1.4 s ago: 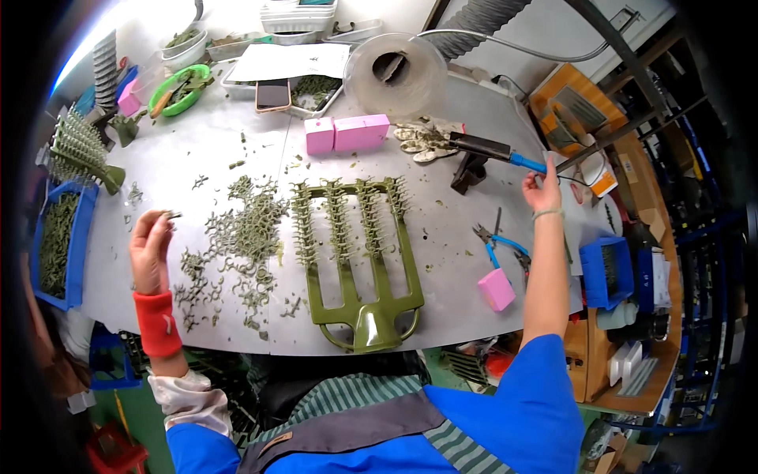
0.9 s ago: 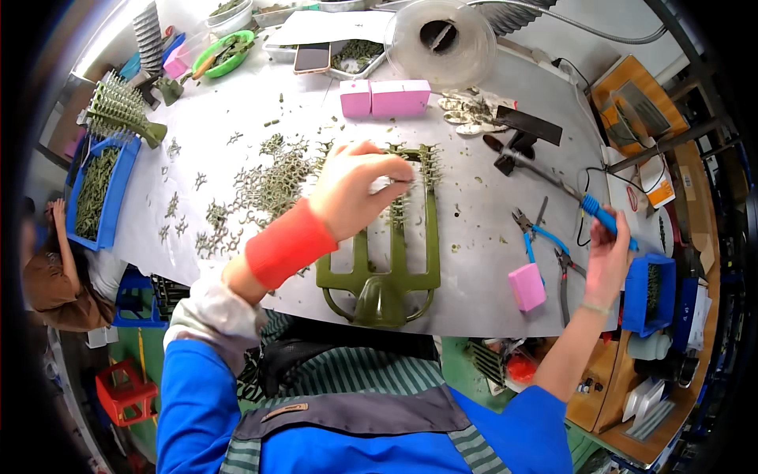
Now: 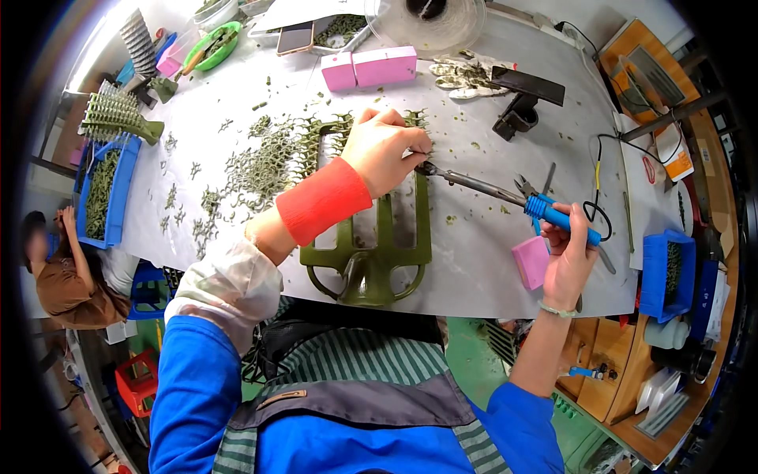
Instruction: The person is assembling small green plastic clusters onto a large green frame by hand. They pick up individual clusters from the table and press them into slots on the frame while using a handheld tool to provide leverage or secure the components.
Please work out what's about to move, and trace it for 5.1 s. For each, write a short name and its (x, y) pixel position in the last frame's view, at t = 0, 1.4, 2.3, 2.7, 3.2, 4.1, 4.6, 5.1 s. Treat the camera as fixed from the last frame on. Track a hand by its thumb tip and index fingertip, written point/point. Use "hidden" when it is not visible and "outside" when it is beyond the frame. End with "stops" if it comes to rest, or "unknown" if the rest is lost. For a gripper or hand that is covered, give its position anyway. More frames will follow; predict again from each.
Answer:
blue-handled soldering iron: (512, 198) (549, 219) (552, 222) (549, 220) (550, 232) (517, 209) (517, 207) (532, 219)
small green plastic cluster: hidden hidden (170, 223) (172, 219) (182, 199) (419, 167) hidden hidden
left hand: (421, 160)/(425, 150) (189, 194)/(185, 190) (263, 167)/(249, 162) (179, 217)/(172, 211) (191, 198)/(188, 192) (416, 169)/(421, 162) (410, 171)/(413, 164) (167, 199)/(163, 204)
right hand: (579, 211)/(562, 210) (603, 253)/(628, 236) (606, 262)/(631, 249) (605, 256)/(630, 242) (633, 249)/(621, 248) (595, 216)/(578, 221) (604, 217)/(589, 218) (619, 233)/(605, 229)

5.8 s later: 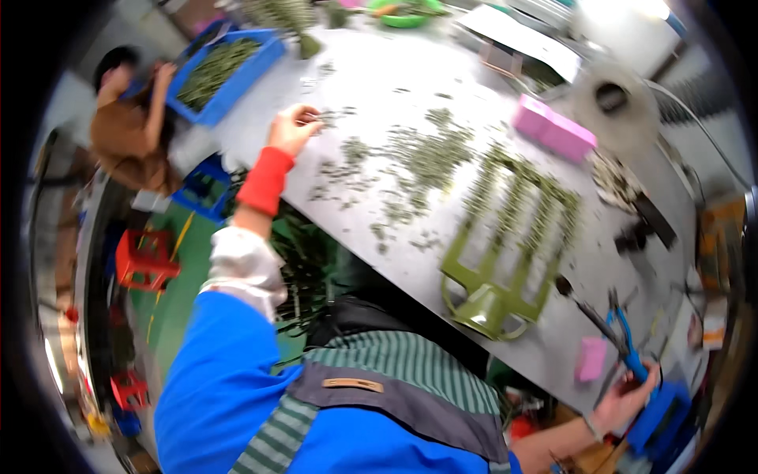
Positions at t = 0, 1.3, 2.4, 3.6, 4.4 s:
small green plastic cluster: (324, 118) (561, 232) hidden hidden hidden
left hand: (319, 124)/(317, 115) (563, 239)/(567, 229) (445, 167)/(450, 155) (512, 162)/(514, 155) (340, 140)/(344, 129)

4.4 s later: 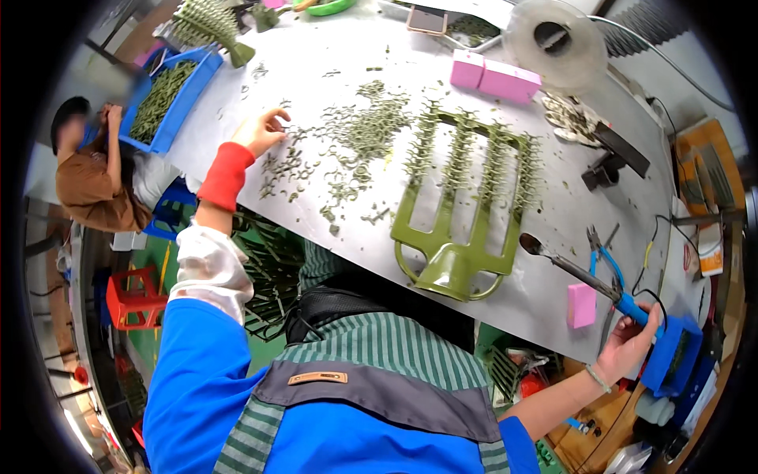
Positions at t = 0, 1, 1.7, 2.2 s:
blue-handled soldering iron: (591, 282) (586, 264) (641, 238) (635, 188)
left hand: (283, 135)/(286, 123) (517, 215)/(526, 208) (371, 244)/(386, 233) (391, 208)/(411, 193)
right hand: (661, 308)/(646, 308) (646, 286)/(631, 285) (674, 293)/(664, 282) (667, 236)/(657, 224)

